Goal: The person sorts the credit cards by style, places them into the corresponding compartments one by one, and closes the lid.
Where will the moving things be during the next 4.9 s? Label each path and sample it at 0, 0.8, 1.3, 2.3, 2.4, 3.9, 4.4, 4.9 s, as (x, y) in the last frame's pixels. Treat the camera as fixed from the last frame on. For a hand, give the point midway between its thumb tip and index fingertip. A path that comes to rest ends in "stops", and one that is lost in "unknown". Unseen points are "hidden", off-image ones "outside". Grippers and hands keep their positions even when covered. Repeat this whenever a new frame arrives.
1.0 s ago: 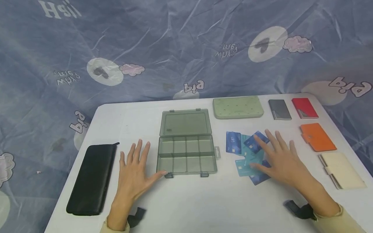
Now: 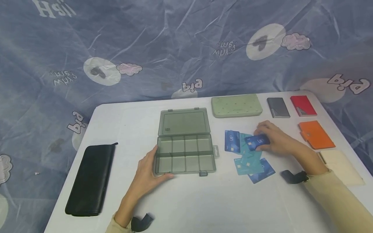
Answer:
dark blue VIP card: (257, 142) (257, 141) (238, 138) (197, 141) (196, 141) (198, 145) stops
right hand: (260, 143) (257, 142) (239, 140) (197, 143) (196, 143) (239, 144) (241, 143) (242, 145)

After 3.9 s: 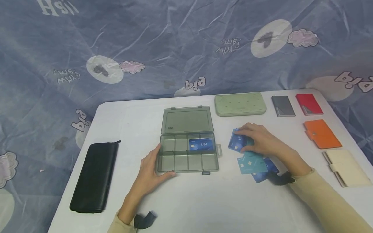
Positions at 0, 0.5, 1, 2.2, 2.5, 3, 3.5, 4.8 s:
dark blue VIP card: (238, 141) (240, 144) (241, 142) (237, 136) (217, 138) (199, 141) (201, 142) (201, 144)
right hand: (242, 143) (245, 143) (246, 144) (238, 139) (218, 140) (201, 143) (202, 143) (252, 144)

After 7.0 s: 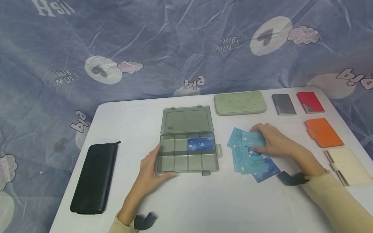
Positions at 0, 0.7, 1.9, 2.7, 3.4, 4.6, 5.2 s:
teal VIP card: (253, 139) (256, 139) (226, 145) (198, 161) (201, 162) stops
right hand: (255, 141) (258, 142) (223, 147) (197, 164) (213, 159) (241, 152) (245, 152)

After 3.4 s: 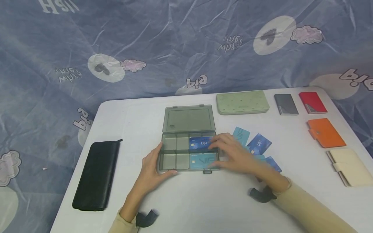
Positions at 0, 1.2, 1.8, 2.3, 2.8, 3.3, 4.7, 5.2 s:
teal VIP card: hidden (239, 155) (242, 150) (243, 148) (244, 149) (243, 147) (201, 158) (203, 161)
right hand: (215, 158) (243, 152) (247, 151) (247, 149) (244, 149) (246, 146) (201, 159) (203, 160)

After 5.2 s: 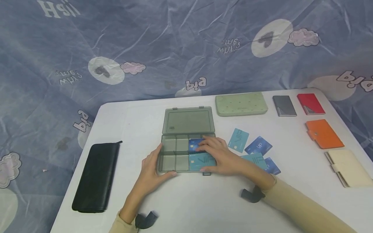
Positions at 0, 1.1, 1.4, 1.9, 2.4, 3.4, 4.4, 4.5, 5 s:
teal VIP card: (238, 140) (238, 140) (235, 139) (235, 139) (235, 140) (236, 141) (229, 147) (231, 147) (235, 147)
right hand: (202, 161) (245, 141) (245, 139) (244, 139) (243, 141) (242, 141) (232, 144) (233, 143) (233, 150)

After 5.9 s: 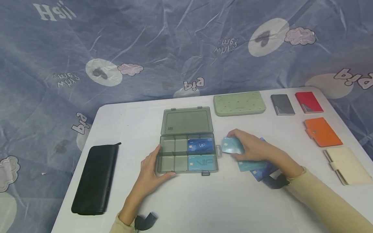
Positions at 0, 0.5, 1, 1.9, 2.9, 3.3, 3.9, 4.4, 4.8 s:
teal VIP card: (233, 146) (213, 150) (200, 159) (201, 163) stops
teal VIP card: (252, 166) (252, 166) (252, 166) (252, 166) (251, 159) (250, 155) (248, 155) (247, 151) (211, 158)
right hand: (234, 147) (213, 152) (199, 161) (206, 162) (256, 161) (254, 157) (253, 155) (250, 152) (216, 156)

